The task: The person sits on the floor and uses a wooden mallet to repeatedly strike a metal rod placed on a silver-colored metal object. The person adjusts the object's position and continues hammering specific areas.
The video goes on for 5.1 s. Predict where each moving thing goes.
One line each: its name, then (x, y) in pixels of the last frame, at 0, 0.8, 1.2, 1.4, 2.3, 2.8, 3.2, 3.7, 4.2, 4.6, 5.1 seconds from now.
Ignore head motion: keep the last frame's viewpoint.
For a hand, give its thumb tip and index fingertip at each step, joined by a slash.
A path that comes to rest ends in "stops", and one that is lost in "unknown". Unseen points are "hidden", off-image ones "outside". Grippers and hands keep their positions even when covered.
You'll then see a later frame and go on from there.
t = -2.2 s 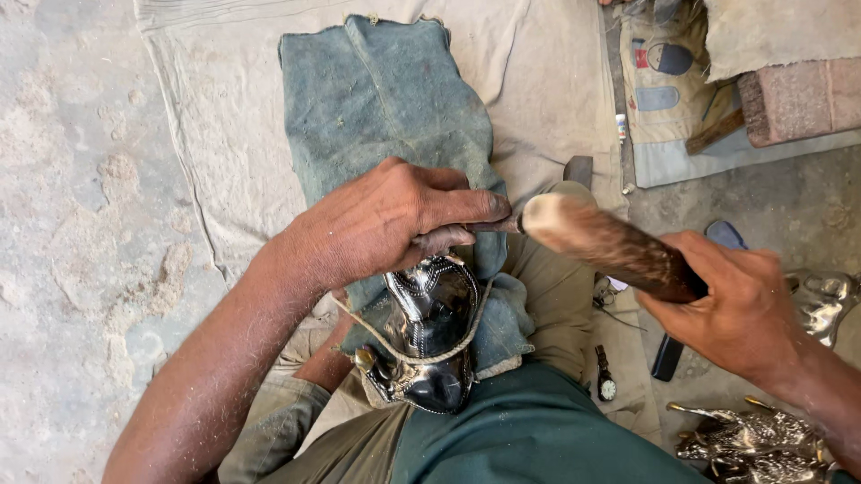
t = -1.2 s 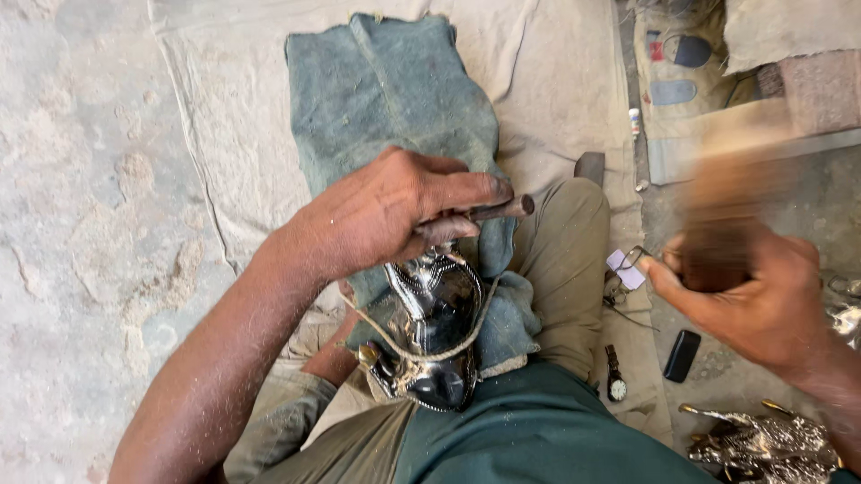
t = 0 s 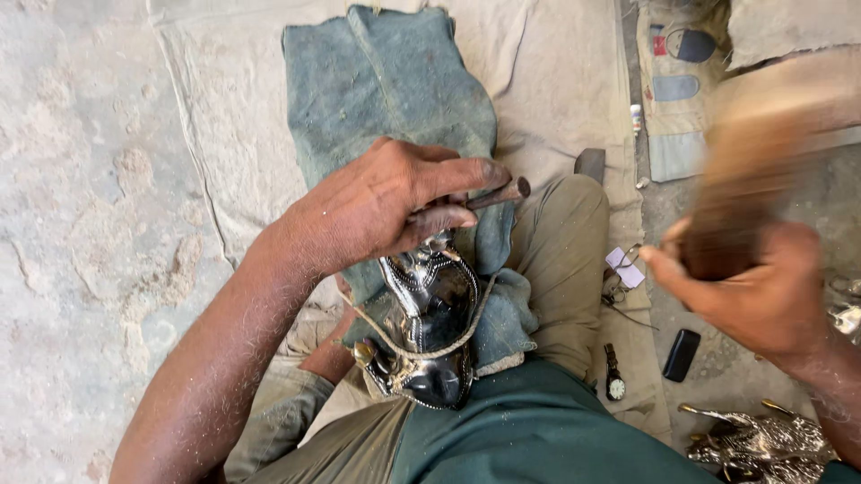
wooden mallet stick: (747, 175) (786, 250) (735, 175) (763, 181) (627, 215) (606, 207) (782, 196) (736, 138) (747, 139) (616, 173) (809, 125)
metal punch rod: (492, 198) (487, 204) (464, 183) (471, 179) (484, 198) (471, 199) (462, 193) (452, 190) (442, 190) (445, 205) (442, 211)
left hand: (475, 225)/(503, 173) (465, 227)/(491, 177) (471, 213)/(482, 162) (466, 209)/(484, 154) (464, 224)/(491, 178) (464, 222)/(478, 175) (459, 223)/(459, 180) (458, 223)/(456, 176) (454, 227)/(443, 184) (452, 230)/(443, 190) (454, 230)/(450, 187)
right hand: (653, 265)/(669, 247) (682, 254)/(705, 241) (656, 247)/(668, 206) (680, 262)/(687, 205) (618, 275)/(647, 257) (623, 274)/(647, 239) (647, 253)/(669, 232) (648, 237)/(686, 204) (647, 226)/(680, 200) (661, 229)/(688, 199) (673, 218)/(703, 202)

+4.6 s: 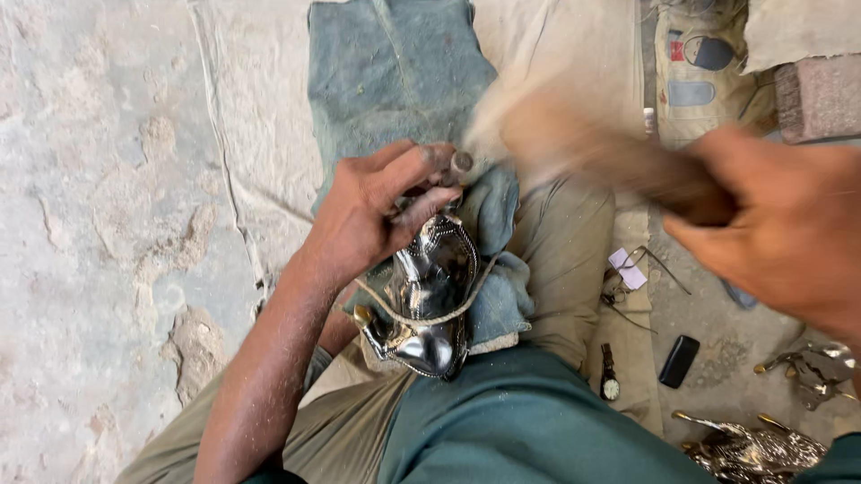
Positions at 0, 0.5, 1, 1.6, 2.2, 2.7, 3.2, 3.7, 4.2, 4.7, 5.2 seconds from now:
wooden mallet stick: (619, 155) (807, 111) (624, 121) outside outside outside (632, 11) (578, 65) (675, 11) (594, 115) (592, 138)
metal punch rod: (451, 172) (447, 177) (406, 159) (394, 137) (413, 139) (416, 138) (428, 140) (440, 144) (449, 148) (446, 161) (439, 178)
left hand: (456, 197)/(450, 157) (457, 196)/(456, 153) (436, 181)/(414, 152) (428, 155)/(396, 142) (439, 157)/(407, 129) (441, 159)/(409, 119) (451, 165)/(424, 123) (457, 172)/(434, 128) (465, 183)/(445, 132) (459, 187)/(443, 142) (455, 199)/(447, 158)
right hand: (659, 211)/(687, 182) (671, 201)/(701, 187) (660, 196)/(680, 169) (647, 50)/outside (612, 14)/outside (682, 61)/(662, 8) (700, 64)/(689, 4) (705, 95)/(665, 30) (714, 102)/(692, 38) (728, 135)/(703, 78) (706, 140)/(715, 98)

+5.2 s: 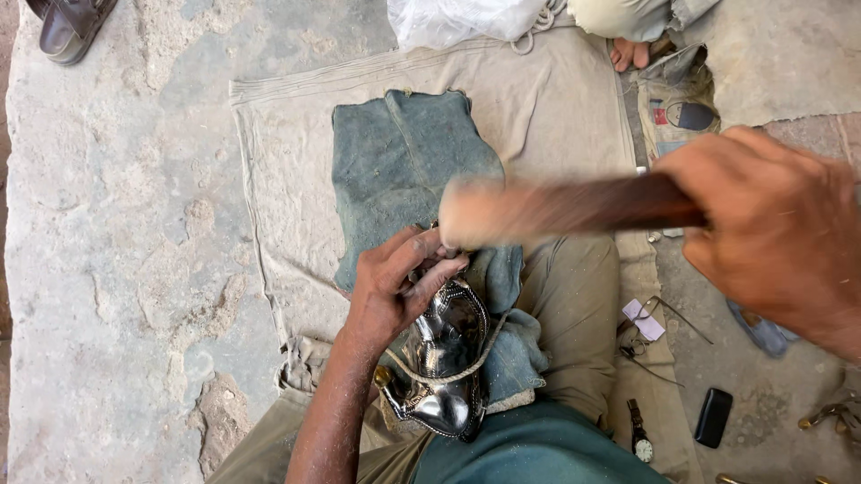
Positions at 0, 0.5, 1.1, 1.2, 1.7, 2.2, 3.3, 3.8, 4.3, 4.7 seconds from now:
wooden mallet stick: (579, 207) (589, 215) (697, 174) (671, 174) (644, 163) (722, 199) (600, 181) (596, 129) (632, 126) (516, 152)
metal punch rod: (445, 249) (459, 257) (466, 211) (473, 216) (479, 211) (482, 217) (474, 213) (461, 196) (446, 214) (444, 211)
left hand: (461, 267)/(451, 232) (459, 270)/(456, 248) (467, 244)/(466, 201) (470, 247)/(476, 204) (478, 240)/(481, 189) (484, 240)/(487, 198) (468, 236)/(472, 192) (462, 233)/(458, 186) (455, 246)/(436, 201) (455, 242)/(436, 199)
right hand: (678, 206)/(678, 171) (696, 214)/(683, 186) (631, 268)/(650, 216) (617, 277)/(624, 237) (660, 245)/(660, 211) (660, 245)/(680, 222) (636, 228)/(634, 204) (600, 194)/(600, 166) (586, 165)/(590, 133) (604, 176)/(576, 151)

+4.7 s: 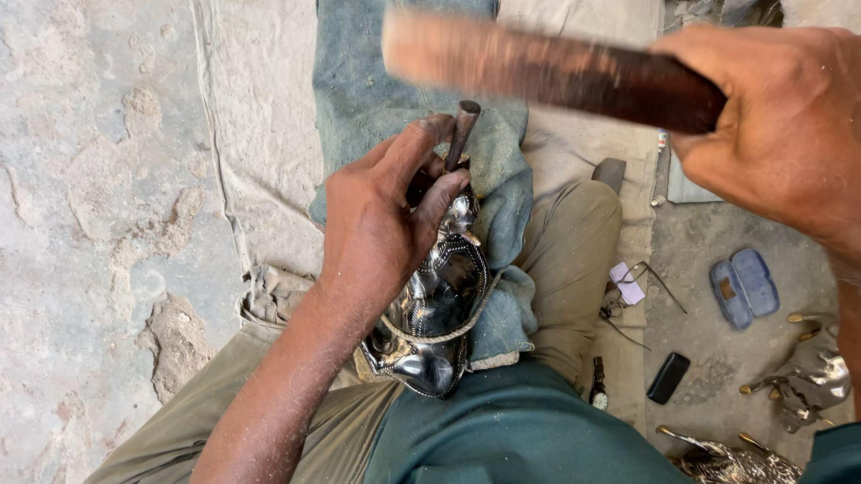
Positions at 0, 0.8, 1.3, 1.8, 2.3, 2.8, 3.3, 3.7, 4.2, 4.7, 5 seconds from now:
wooden mallet stick: (558, 73) (801, 91) (815, 119) (795, 162) (834, 235) (851, 189) (641, 182) (809, 145) (801, 190) (668, 154) (780, 167)
metal punch rod: (459, 138) (471, 181) (493, 152) (501, 165) (514, 191) (508, 170) (513, 183) (508, 166) (507, 164) (484, 156) (465, 138)
left hand: (465, 181)/(450, 120) (471, 208)/(469, 168) (485, 177)/(498, 130) (486, 188)/(514, 141) (495, 201)/(527, 163) (490, 190)/(522, 141) (491, 196)/(525, 151) (489, 192)/(515, 137) (492, 188)/(517, 130) (481, 184)/(490, 140) (463, 179)/(448, 144)
right hand: (664, 119)/(639, 80) (692, 153)/(706, 106) (683, 201)/(717, 173) (695, 198)/(721, 181) (694, 208)/(711, 215) (699, 211)/(718, 211) (695, 216)/(698, 194) (688, 203)/(700, 204) (686, 200)/(705, 207) (670, 213)/(685, 208) (697, 198)/(734, 151)

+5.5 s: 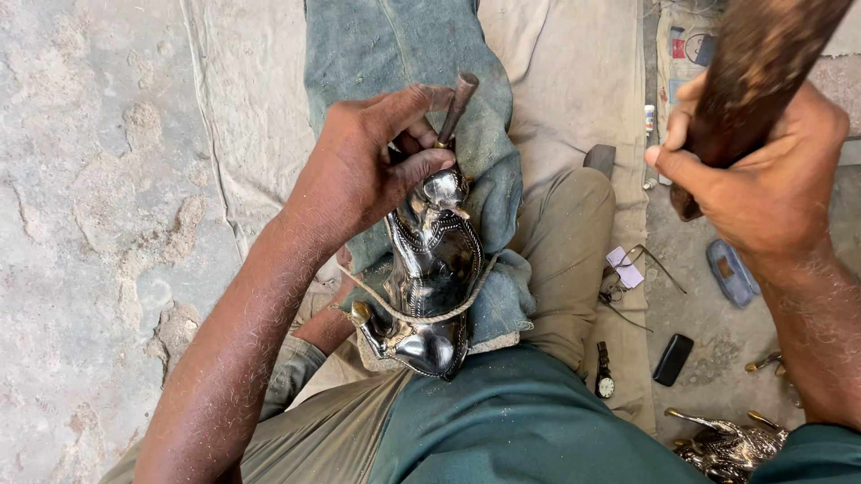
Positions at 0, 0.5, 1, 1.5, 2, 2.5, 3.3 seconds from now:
wooden mallet stick: (753, 74) (664, 90) (649, 76) (740, 64) (676, 81) (772, 107) (611, 20)
metal punch rod: (455, 112) (470, 122) (460, 123) (453, 123) (453, 143) (395, 104) (427, 118)
left hand: (448, 163)/(454, 101) (455, 170)/(468, 114) (447, 167)/(457, 109) (451, 170)/(453, 109) (448, 183)/(445, 133) (434, 139)/(403, 129) (450, 144)/(420, 97)
right hand: (663, 144)/(683, 108) (666, 161)/(674, 133) (675, 142)/(681, 110) (679, 119)/(700, 68) (707, 147)/(712, 112) (685, 138)/(720, 106) (743, 62)/(741, 79)

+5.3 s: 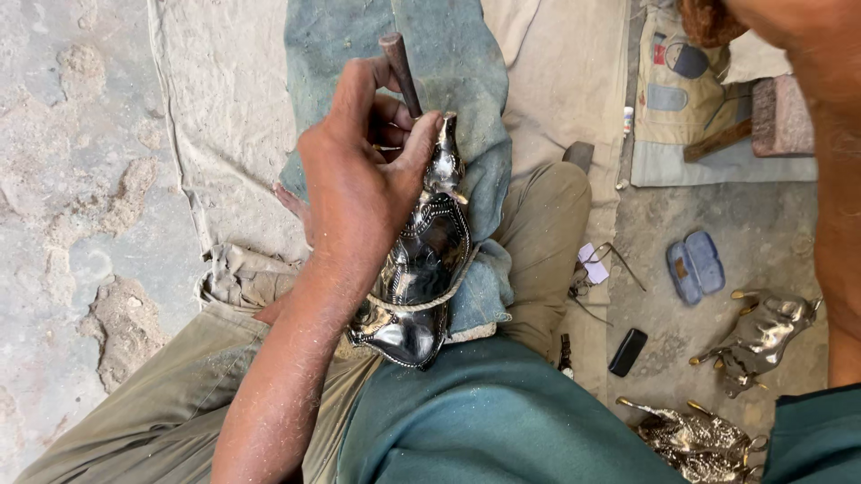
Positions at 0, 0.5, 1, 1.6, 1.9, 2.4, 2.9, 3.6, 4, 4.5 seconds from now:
wooden mallet stick: (708, 21) (495, 17) (619, 38) (517, 38) (524, 40) (786, 106) (816, 134) (734, 151) (584, 171) (568, 229)
metal punch rod: (404, 78) (413, 84) (409, 97) (410, 102) (421, 113) (437, 82) (484, 96) (474, 97) (473, 125) (373, 165)
left hand: (434, 119)/(398, 76) (435, 128)/(403, 83) (438, 130)/(406, 90) (439, 137)/(408, 90) (442, 142)/(417, 98) (461, 125)/(443, 68) (484, 130)/(491, 73) (470, 134)/(479, 83) (462, 138)/(483, 102) (408, 206)/(395, 165)
right hand: (680, 21)/(684, 8) (682, 41)/(687, 20) (670, 74)/(675, 43) (681, 83)/(689, 40) (680, 91)/(687, 43) (708, 106)/(745, 67) (673, 179)/(701, 180) (623, 220)/(648, 201) (615, 216)/(635, 210) (542, 256)/(568, 230)

